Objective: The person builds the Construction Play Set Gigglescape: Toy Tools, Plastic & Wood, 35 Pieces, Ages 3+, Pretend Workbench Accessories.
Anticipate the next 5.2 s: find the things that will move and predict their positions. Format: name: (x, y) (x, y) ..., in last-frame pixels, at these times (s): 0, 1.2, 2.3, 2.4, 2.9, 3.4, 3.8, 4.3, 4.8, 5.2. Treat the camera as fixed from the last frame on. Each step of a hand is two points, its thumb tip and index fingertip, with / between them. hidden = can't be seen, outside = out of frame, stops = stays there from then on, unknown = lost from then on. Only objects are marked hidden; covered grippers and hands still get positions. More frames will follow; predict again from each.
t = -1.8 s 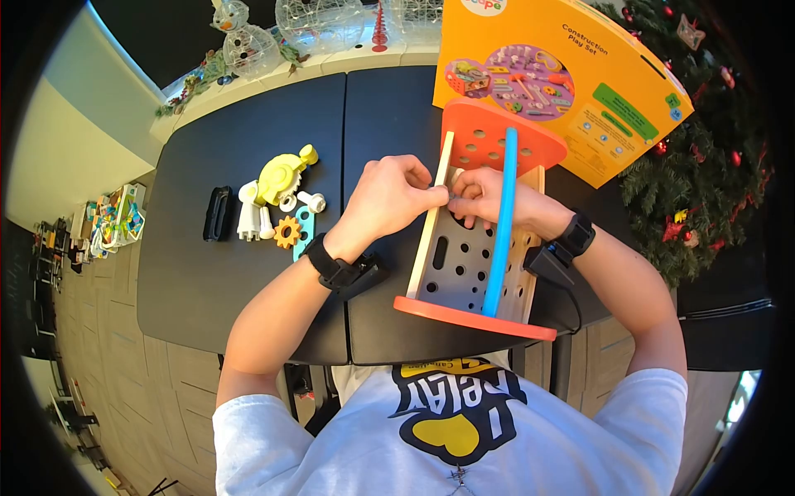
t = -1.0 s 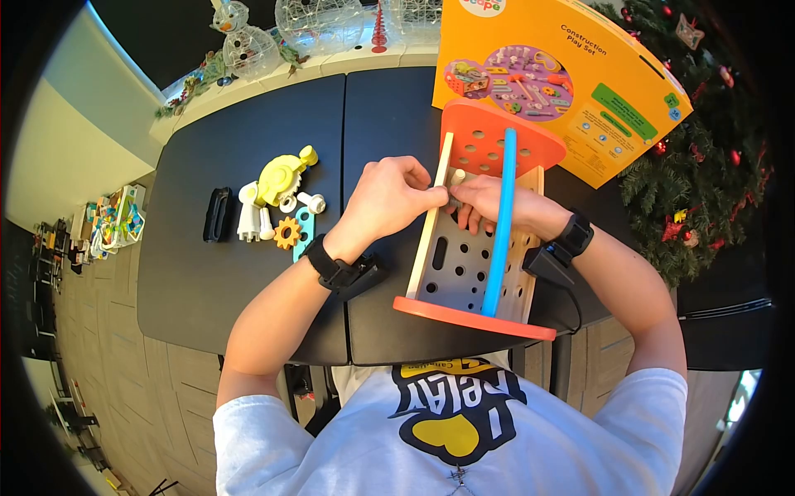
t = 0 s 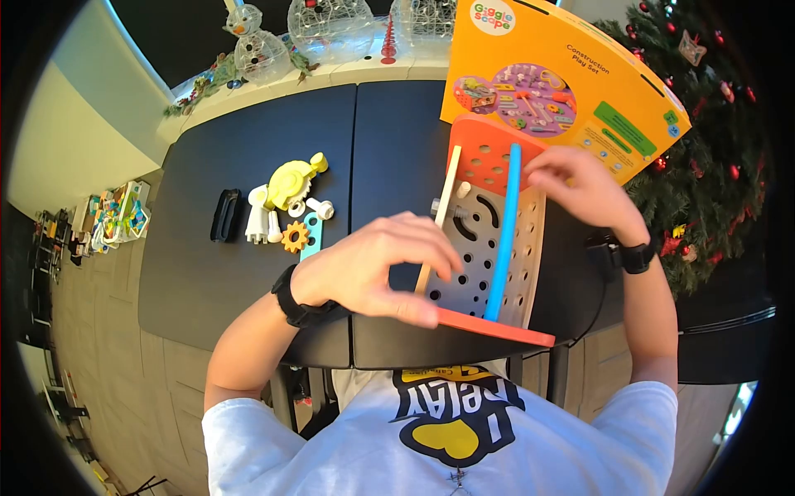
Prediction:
wooden toy workbench: (487, 236) (455, 197) (456, 161) stops
orange gear: (294, 237) (294, 237) (294, 237) (294, 237) (294, 237) (294, 237) (283, 241) (284, 235) (311, 218) (365, 216)
white toy bolt: (273, 228) (273, 228) (273, 228) (273, 228) (273, 228) (270, 228) (268, 228) (265, 228) (293, 238) (358, 231)
gray toy bolt: (436, 206) (466, 160) (489, 189) (488, 196) stops
gray toy nut: (450, 208) (467, 172) hidden hidden hidden hidden hidden hidden hidden hidden
left hand: (435, 321)/(440, 282) (341, 152)/(368, 186) (332, 204)/(365, 166) (329, 207)/(364, 170) (293, 208)/(288, 199) (278, 245)/(279, 226) (274, 241)/(274, 240) (267, 234)/(262, 224) (294, 248)/(286, 228) (360, 240)/(355, 222)
right hand: (536, 178)/(532, 176) (554, 132)/(521, 145) (530, 221)/(548, 146) (530, 223)/(548, 150) (562, 184)/(562, 161) (364, 282)/(354, 254) (295, 263)/(303, 237) (292, 252)/(295, 225) (319, 240)/(312, 199) (372, 236)/(368, 197)

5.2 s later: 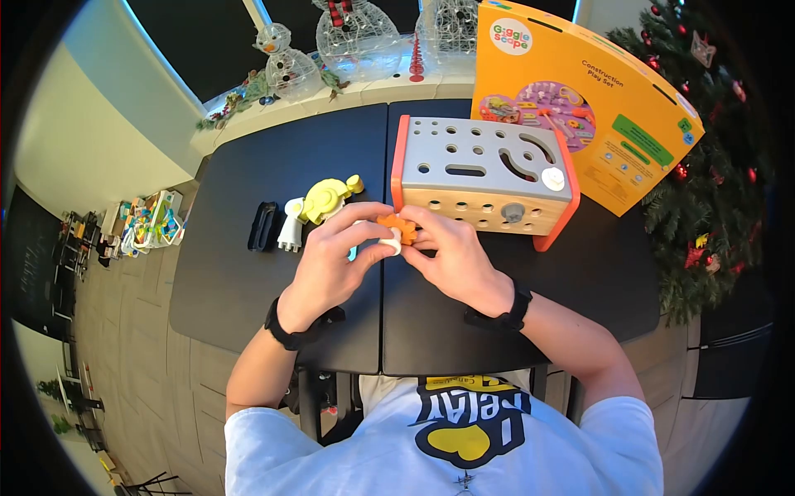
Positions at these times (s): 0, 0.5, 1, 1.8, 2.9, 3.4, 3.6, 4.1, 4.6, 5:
yellow toy circular saw: (320, 203) (320, 203) (320, 203) (320, 203) (320, 203) (320, 203) (320, 203) (321, 202) (304, 102) (404, 92)
orange gear: (397, 229) (436, 242) (464, 234) (474, 218) (480, 204) (460, 206) stops
white toy bolt: (391, 243) (438, 240) (466, 232) (473, 224) (476, 212) (460, 215) stops
left hand: (393, 251)/(388, 235) (439, 254)/(430, 233) (460, 251)/(456, 221) (456, 236)/(474, 177) (462, 219)/(479, 172) (330, 164)/(327, 157) (326, 212)/(323, 196) (298, 225)/(290, 199) (301, 131)/(299, 97) (396, 114)/(394, 73)
right hand: (404, 249)/(400, 212) (436, 260)/(440, 230) (462, 247)/(473, 227) (461, 227)/(471, 218) (474, 239)/(492, 209) (546, 163)/(544, 141) (536, 169)/(534, 146) (534, 172)/(531, 147) (527, 173)/(522, 148) (529, 172)/(522, 148)

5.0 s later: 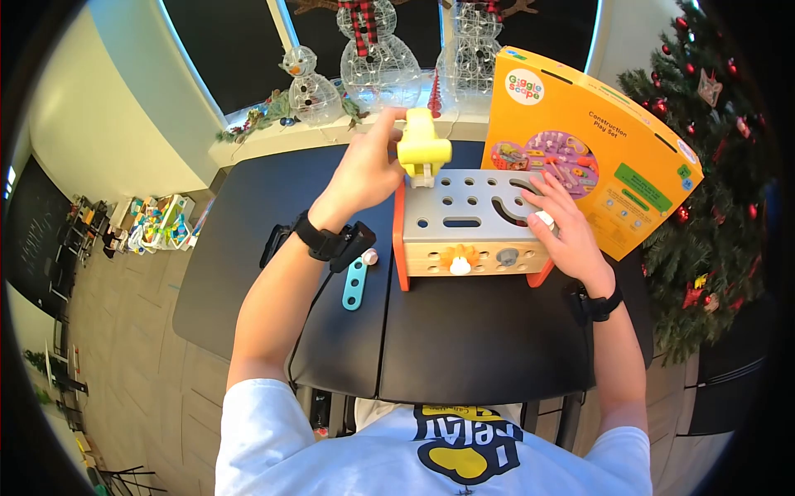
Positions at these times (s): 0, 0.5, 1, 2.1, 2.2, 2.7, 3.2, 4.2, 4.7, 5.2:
wooden toy workbench: (473, 226) (473, 226) (473, 226) (473, 226) (473, 226) (496, 239) (476, 218) (490, 251) stops
yellow toy circular saw: (421, 143) (417, 158) (448, 191) (448, 191) (448, 191) (474, 182) (412, 133) (416, 169) stops
orange gear: (460, 258) (460, 258) (460, 258) (460, 258) (460, 258) (490, 276) (453, 170) (466, 207) stops
white toy bolt: (460, 265) (460, 265) (460, 265) (460, 265) (460, 265) (495, 283) (453, 161) (467, 198) stops
white toy bolt: (370, 257) (370, 257) (366, 261) (409, 229) (413, 227) (409, 222) (405, 217) (405, 243) hidden hidden
white toy nut: (343, 253) (343, 253) (343, 253) (343, 253) (343, 253) (343, 253) (343, 253) (343, 254) (349, 218) (421, 256)
gray toy bolt: (507, 257) (507, 257) (507, 257) (507, 257) (507, 257) (535, 263) (501, 175) (511, 200) stops
left hand: (412, 159)/(413, 120) (413, 175)/(415, 133) (375, 250)/(366, 240) (405, 232)/(406, 213) (404, 230)/(406, 203) (425, 293)/(440, 208) (397, 198)/(396, 175) (353, 245)/(346, 237) (347, 222)/(352, 209) (416, 274)/(412, 261)
right hand: (530, 220)/(526, 196) (529, 221)/(525, 197) (549, 217)/(536, 195) (554, 218)/(541, 194) (554, 220)/(543, 188) (549, 275)/(547, 256) (557, 274)/(553, 229) (571, 259)/(574, 225) (463, 289)/(458, 260) (428, 261)/(412, 231)

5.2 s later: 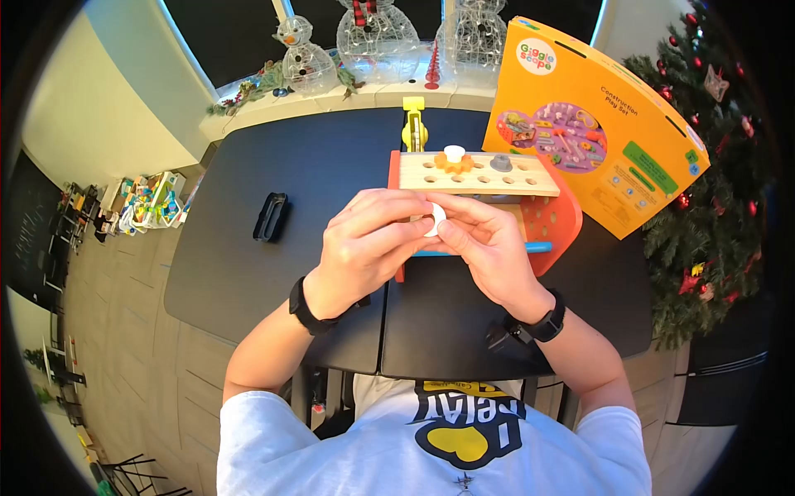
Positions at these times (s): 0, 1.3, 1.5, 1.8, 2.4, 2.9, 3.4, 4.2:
left hand: (428, 238)/(426, 224) (405, 208)/(414, 225) stops
right hand: (443, 224)/(424, 193) (446, 227)/(435, 212) (446, 230)/(441, 224) (446, 228)/(441, 223) (442, 222)/(441, 219) (447, 229)/(443, 223) (447, 234)/(438, 228) (439, 226)/(434, 221)

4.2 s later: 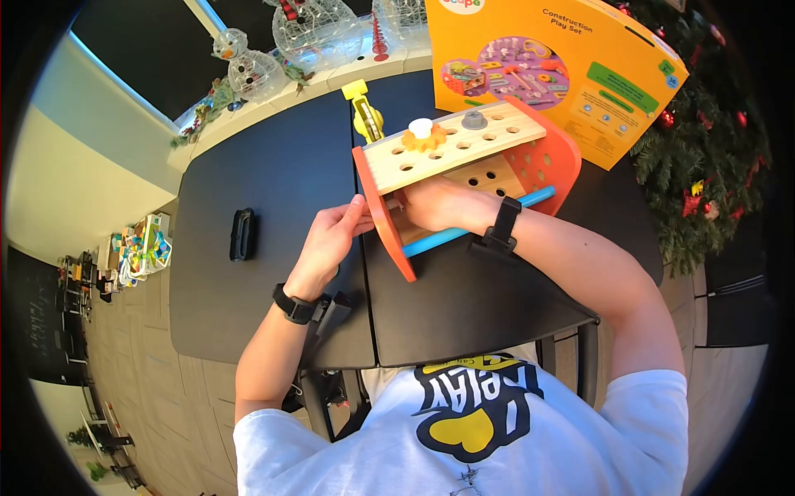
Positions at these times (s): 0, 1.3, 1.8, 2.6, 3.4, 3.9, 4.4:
right hand: (402, 202)/(397, 197) (406, 211)/(394, 201) (402, 202)/(395, 196) (401, 211)/(391, 204) (396, 206)/(391, 189) (393, 202)/(390, 190) (391, 214)/(388, 192)

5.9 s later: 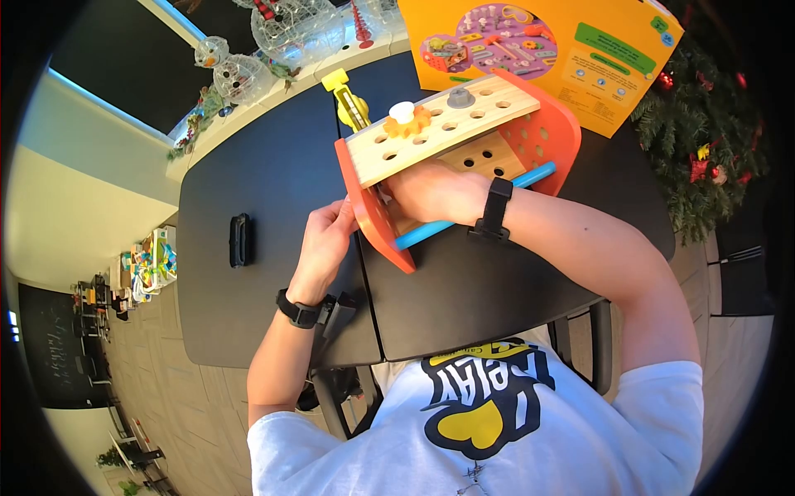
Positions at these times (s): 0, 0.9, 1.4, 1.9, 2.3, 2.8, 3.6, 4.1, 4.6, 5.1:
wooden toy workbench: (455, 159) (455, 159) (455, 159) (455, 159) (455, 159) (455, 159) (450, 158) (396, 139) (383, 142) (380, 143)
yellow toy circular saw: (349, 103) (349, 103) (349, 103) (349, 103) (349, 103) (349, 103) (341, 100) (275, 67) (279, 101) (282, 104)
orange gear: (406, 122) (406, 122) (406, 122) (406, 122) (406, 122) (406, 122) (404, 120) (378, 154) (374, 180) (374, 183)
white toy bolt: (402, 112) (402, 112) (402, 112) (402, 112) (402, 112) (402, 112) (401, 110) (383, 158) (379, 188) (378, 190)
white toy bolt: hidden hidden hidden hidden hidden hidden (363, 198) (335, 183) (309, 169) (286, 156)
teal three-hole strip: hidden hidden hidden hidden hidden hidden (290, 270) (290, 270) (290, 270) (294, 250)
gray toy bolt: (460, 97) (460, 97) (460, 97) (460, 97) (460, 97) (460, 97) (458, 96) (441, 122) (431, 152) (426, 157)
left hand: (353, 194)/(373, 206) (352, 196)/(373, 204) (352, 197)/(373, 203) (353, 196)/(373, 203) (354, 196)/(372, 201) (352, 195)/(371, 199) (336, 153)/(364, 167) (323, 210)/(297, 144) (328, 234)/(287, 164) (315, 250)/(294, 237)
right hand: (387, 206)/(387, 188) (380, 202)/(378, 181) (371, 205)/(370, 186) (386, 211)/(379, 189) (385, 197)/(377, 181) (401, 195)/(401, 185) (519, 72)/(498, 90) (500, 120)/(478, 91) (485, 142)/(465, 102) (479, 149)/(461, 107)

